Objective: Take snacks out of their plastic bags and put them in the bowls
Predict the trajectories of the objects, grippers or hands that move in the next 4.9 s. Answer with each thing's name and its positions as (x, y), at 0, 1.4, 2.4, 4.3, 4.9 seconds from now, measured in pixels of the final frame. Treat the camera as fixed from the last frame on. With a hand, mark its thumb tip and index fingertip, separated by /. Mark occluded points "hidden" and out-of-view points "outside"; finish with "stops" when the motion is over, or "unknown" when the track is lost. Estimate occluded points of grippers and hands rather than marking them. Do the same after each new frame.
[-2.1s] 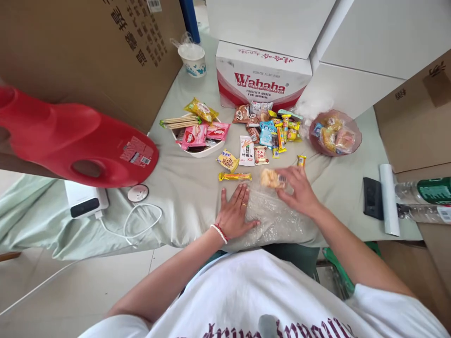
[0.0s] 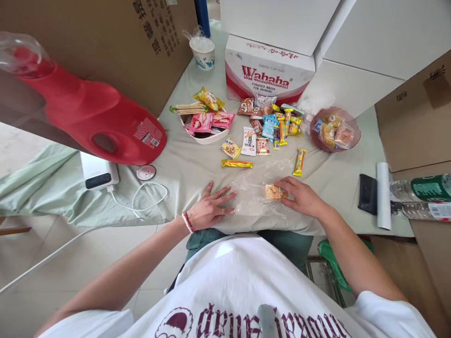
orange snack packet: (274, 192) (258, 192) (252, 190) hidden (325, 117)
clear plastic wrap sheet: (259, 195) (260, 190) (264, 188) hidden (325, 117)
left hand: (224, 212)/(237, 213) (228, 204)/(233, 195) (252, 191)/(252, 185) (221, 205)/(229, 199) (203, 217)/(214, 216)
right hand: (279, 198)/(272, 186) (260, 172)/(256, 160) (257, 197)/(250, 194) unknown

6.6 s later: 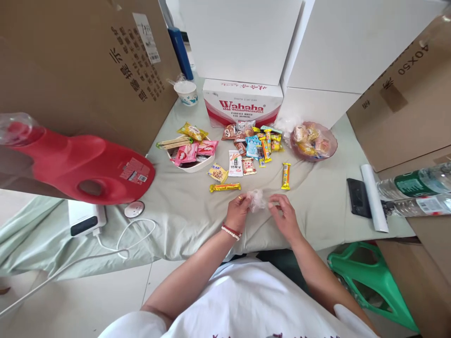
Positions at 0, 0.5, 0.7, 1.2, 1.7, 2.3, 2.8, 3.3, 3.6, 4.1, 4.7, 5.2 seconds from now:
clear plastic wrap sheet: (256, 199) (249, 206) (246, 209) (249, 196) (261, 191) (257, 195) (249, 197) (251, 202) (245, 203) (248, 215) (269, 214) (269, 223)
right hand: (268, 206)/(266, 203) (268, 199)/(269, 201) (261, 200)/(260, 199) (256, 197)/(259, 198) (266, 198)/(269, 197) (285, 200)/(288, 201) (251, 197)/(248, 194) (254, 199)/(254, 191) (257, 197)/(253, 198) (285, 226)/(276, 232) (306, 215)/(300, 215) (284, 199)/(287, 203)

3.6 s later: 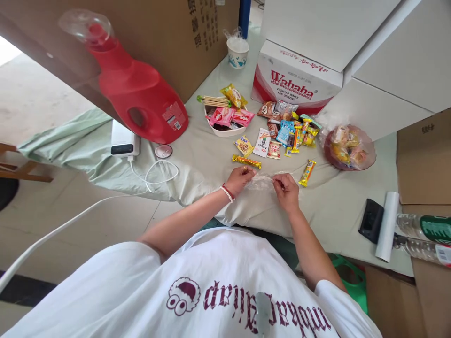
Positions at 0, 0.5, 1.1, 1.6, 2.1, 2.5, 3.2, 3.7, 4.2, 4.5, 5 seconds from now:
clear plastic wrap sheet: (261, 183) (260, 195) (278, 202) (275, 210) (276, 206) stops
blue snack packet: (285, 132) (285, 132) (285, 132) (285, 132) (285, 132) (285, 132) (291, 162) (285, 162) (302, 162) (323, 202) (275, 190)
left hand: (259, 170)/(253, 174) (234, 182)/(232, 176) (260, 195)/(263, 183) (256, 193)/(261, 178) (256, 195)/(260, 180) (256, 195)/(260, 180) (255, 193)/(260, 180) (256, 194)/(259, 177) (256, 194)/(258, 176) stops
right hand: (275, 182)/(271, 181) (290, 218)/(280, 219) (313, 216)/(307, 215) (298, 194)/(299, 199) (294, 134)/(289, 133) (284, 127)/(284, 127) (297, 169)/(296, 161) (290, 166)/(286, 157) (307, 169)/(307, 163) (331, 209)/(332, 203) (279, 188)/(275, 185)

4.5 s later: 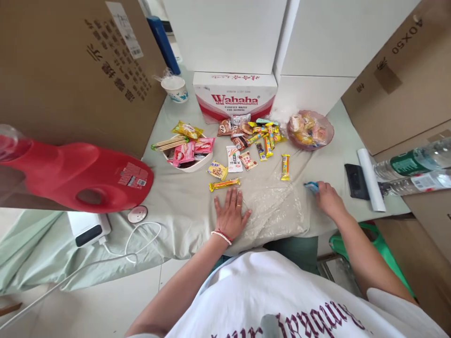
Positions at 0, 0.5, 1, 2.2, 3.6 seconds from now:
clear plastic wrap sheet: (273, 209) (273, 209) (262, 211) (260, 193) (271, 199)
blue snack packet: (311, 187) (265, 197) stops
left hand: (248, 209)/(242, 192) (249, 208)/(242, 191) (237, 208)/(237, 191) (229, 203)/(232, 192) (264, 206)/(269, 196)
right hand: (320, 189)/(319, 183) (267, 194)/(263, 192) (281, 213)/(276, 208) (263, 179)/(261, 169) (288, 195)/(288, 191)

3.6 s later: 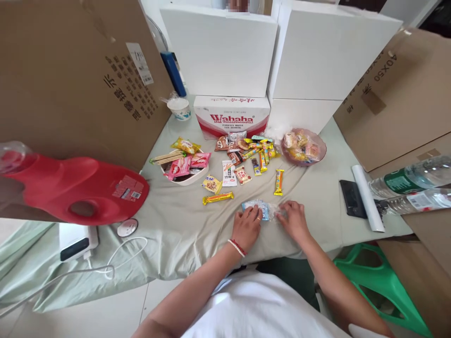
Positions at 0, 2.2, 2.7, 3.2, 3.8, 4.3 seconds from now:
clear plastic wrap sheet: (264, 210) (301, 142) stops
blue snack packet: (256, 210) (301, 142) stops
left hand: (256, 218)/(262, 207) (203, 248)/(211, 243) (189, 250)/(195, 247) (198, 240)/(203, 237) (242, 200)/(242, 199) (234, 202)/(238, 206)

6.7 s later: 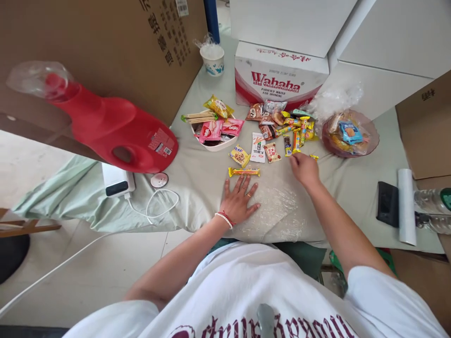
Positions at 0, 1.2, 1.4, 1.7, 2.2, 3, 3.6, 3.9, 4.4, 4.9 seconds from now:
clear plastic wrap sheet: (276, 208) (276, 208) (276, 208) (276, 208) (276, 208) (263, 208) (271, 197) (272, 196) (263, 196) (279, 197)
silvery white snack packet: (274, 107) (274, 107) (274, 107) (278, 101) (270, 194) (270, 199) (270, 198) (269, 196) (262, 196) (270, 195)
left hand: (259, 204)/(257, 184) (258, 204)/(257, 184) (258, 204)/(257, 184) (258, 206)/(257, 184) (258, 202)/(254, 180) (239, 198)/(247, 184) (243, 199)/(242, 202) (244, 188)/(238, 178) (246, 187)/(241, 185) (268, 201)/(273, 196)
right hand: (290, 158)/(289, 159) (277, 131)/(281, 131) (289, 104)/(285, 104) (290, 101)/(287, 99) (283, 187)/(280, 184) (279, 214)/(273, 200) (298, 209)/(293, 211) (284, 175)/(287, 164) (273, 200)/(263, 193) (276, 209)/(265, 206)

